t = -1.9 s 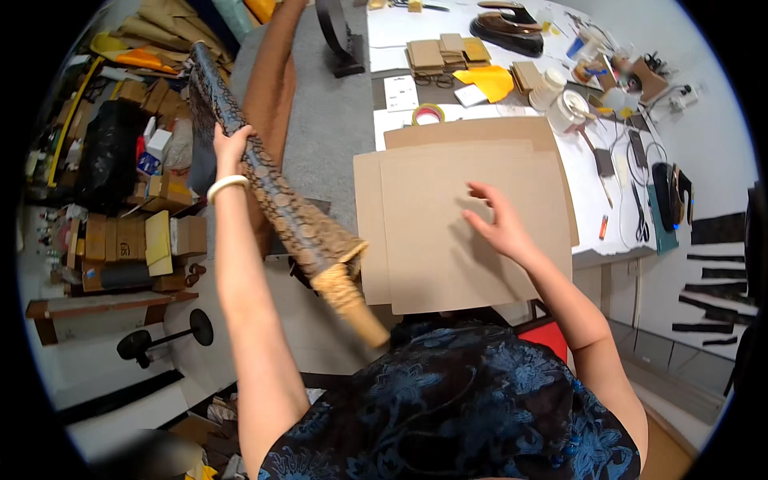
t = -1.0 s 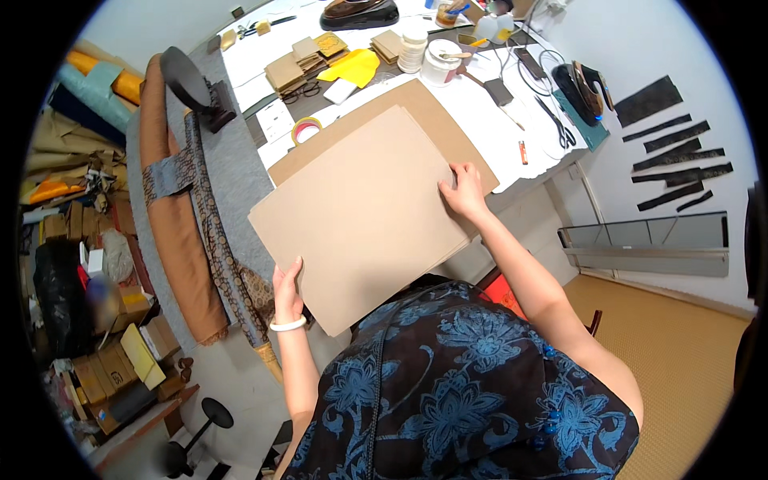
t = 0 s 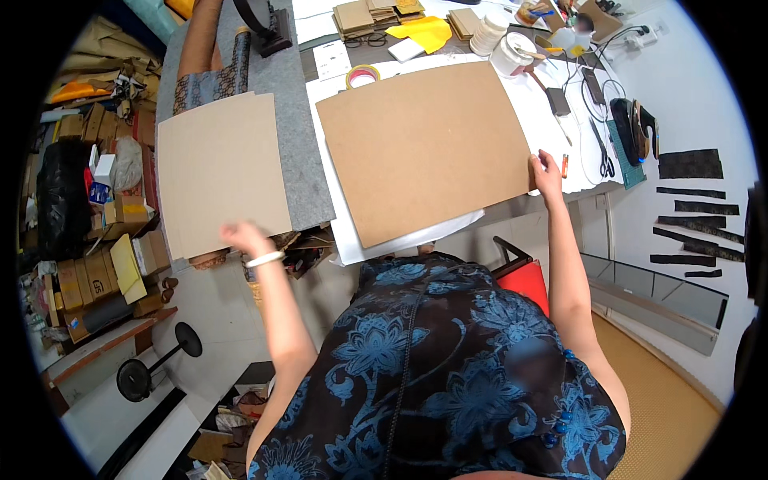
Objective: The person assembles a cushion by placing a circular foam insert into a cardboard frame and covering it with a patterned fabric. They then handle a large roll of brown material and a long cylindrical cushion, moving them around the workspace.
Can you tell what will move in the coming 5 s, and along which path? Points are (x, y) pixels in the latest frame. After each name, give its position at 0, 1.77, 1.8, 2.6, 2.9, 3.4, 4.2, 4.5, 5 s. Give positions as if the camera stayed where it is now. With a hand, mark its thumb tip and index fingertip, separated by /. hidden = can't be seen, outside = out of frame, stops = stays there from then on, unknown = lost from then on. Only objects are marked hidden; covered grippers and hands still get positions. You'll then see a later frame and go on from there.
brown cardboard box lid: (424, 150) (651, 229) (652, 229) (661, 237) (662, 243) (587, 158) (559, 126) (573, 188) (573, 188)
flat brown cardboard panel: hidden (421, 139) (421, 139) (421, 139) (421, 139) (421, 139) (421, 139) (410, 120) (406, 120)
left hand: (241, 219)/(231, 219) (356, 186)/(338, 175) (357, 186)/(338, 175) (346, 181)/(333, 172) (509, 222)/(509, 187) (552, 163)/(542, 153) (353, 160)/(341, 151) (311, 178)/(293, 182) (319, 179)/(302, 180)
right hand: (532, 155)/(538, 151) (564, 193)/(561, 202) (563, 194)/(560, 202) (566, 209)/(562, 219) (592, 263)/(578, 257) (584, 240)/(566, 232) (560, 195)/(560, 197) (490, 140)/(500, 128) (478, 124)/(490, 113)

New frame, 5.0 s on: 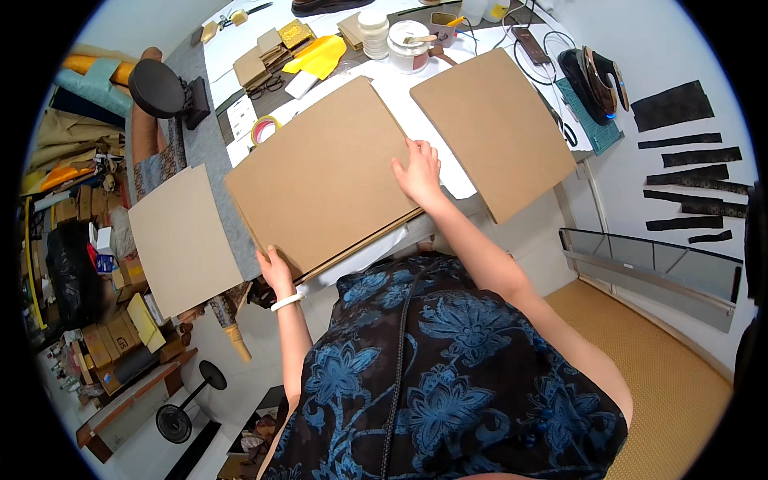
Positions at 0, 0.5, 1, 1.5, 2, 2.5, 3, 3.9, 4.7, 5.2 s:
flat brown cardboard panel: (326, 176) (333, 167) (522, 124) (496, 130) (494, 137) stops
cardboard box with round golden insert: (358, 246) (358, 246) (358, 246) (358, 246) (329, 188) (331, 187) (329, 195) (325, 191) (364, 195) (343, 184)
left hand: (269, 245)/(259, 246) (260, 246)/(259, 244) (267, 249)/(259, 244) (261, 253)/(251, 251) (258, 261)/(252, 258) (258, 259)/(252, 260) (253, 262)/(242, 254) (261, 258)/(256, 256) (276, 178)/(274, 168) (269, 135)/(269, 126)
right hand: (396, 161)/(408, 144) (389, 123)/(390, 125) (589, 189)/(585, 179) (528, 194)/(523, 195) (408, 153)/(410, 147) (409, 150)/(411, 150) (397, 156)/(407, 143) (394, 160)/(404, 148) (440, 248)/(459, 243) (381, 250)/(404, 249)

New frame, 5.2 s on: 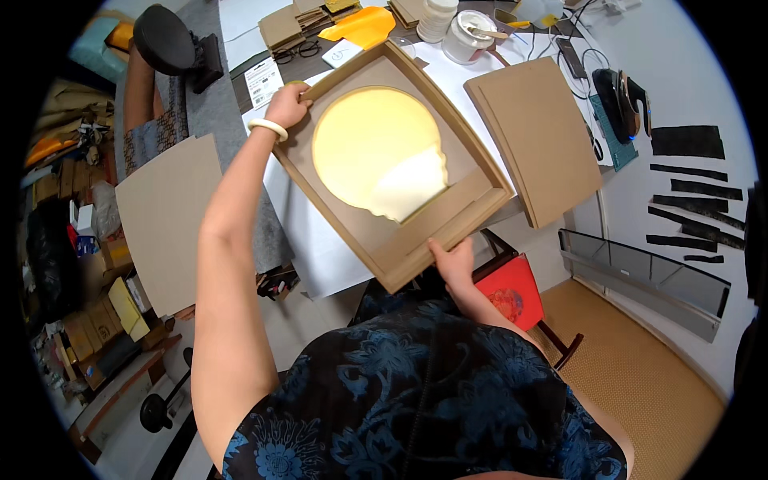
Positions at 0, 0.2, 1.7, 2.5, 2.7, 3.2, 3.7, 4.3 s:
cardboard box with round golden insert: (390, 166) (378, 160) (348, 165) (350, 169) (349, 170) (356, 172) (356, 167) (348, 169)
left hand: (309, 101)/(309, 91) (297, 92)/(295, 79) (295, 239)/(287, 240) (299, 252)/(287, 243) (308, 257)/(293, 245) (345, 275)/(300, 238) (352, 273)/(294, 238) (339, 267)/(289, 250)
right hand: (430, 241)/(450, 240) (403, 250)/(413, 250) (438, 189)/(443, 173) (452, 201)/(446, 185) (444, 208)/(440, 186) (444, 228)/(431, 182) (447, 230)/(451, 168) (546, 191)/(559, 191)

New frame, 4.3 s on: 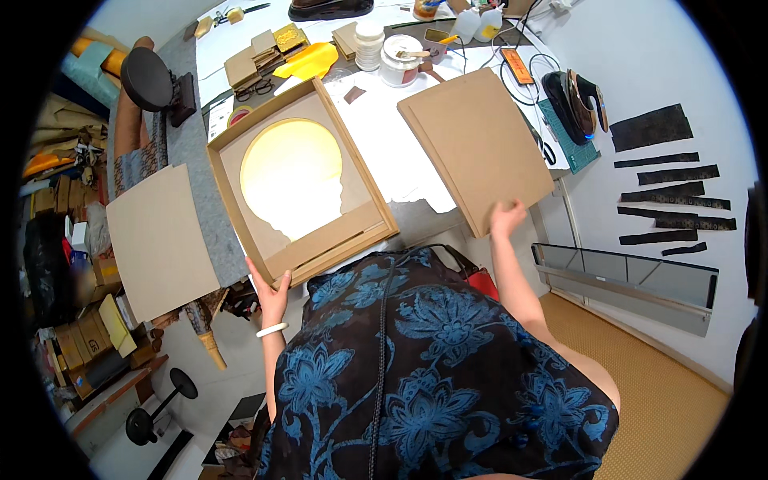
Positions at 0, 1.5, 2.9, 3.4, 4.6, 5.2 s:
brown cardboard box lid: (437, 166) (438, 170) (439, 163) (420, 184) (226, 230) (228, 218)
flat brown cardboard panel: (480, 148) (482, 152) (484, 154) (484, 166) (293, 192) (300, 193)
left hand: (289, 273)/(247, 256) (292, 272)/(250, 256) (289, 275)/(249, 258) (290, 273)/(250, 257) (252, 228)/(242, 203) (258, 220)/(242, 203)
right hand: (501, 200)/(515, 200) (515, 206)/(505, 209) (518, 205)/(507, 199) (530, 218)/(526, 206) (416, 174)/(409, 188) (403, 179)/(402, 186)

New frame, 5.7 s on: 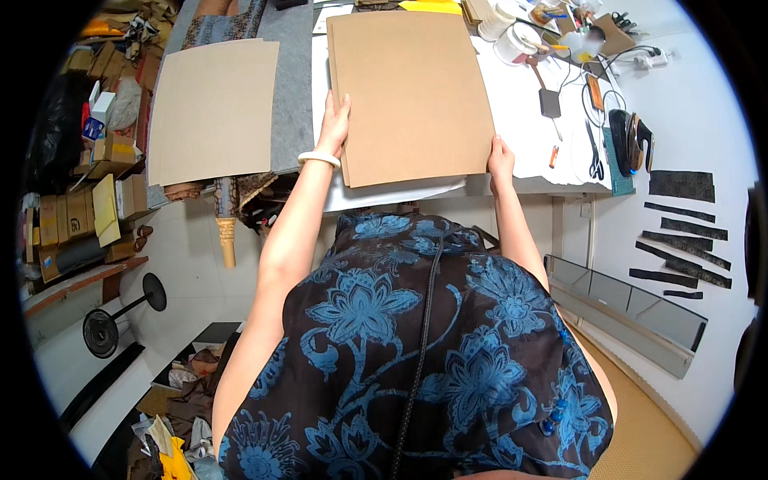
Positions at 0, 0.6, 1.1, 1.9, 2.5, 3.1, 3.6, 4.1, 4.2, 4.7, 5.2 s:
left hand: (348, 96)/(337, 91) (330, 108)/(337, 98) (331, 105)/(337, 97) (334, 118)/(336, 109) (352, 109)/(337, 113) (355, 113)/(337, 118) stops
right hand: (495, 135)/(486, 137) (492, 138)/(487, 137) (490, 140)/(484, 138) (494, 143)/(486, 140) (483, 120)/(493, 113) stops

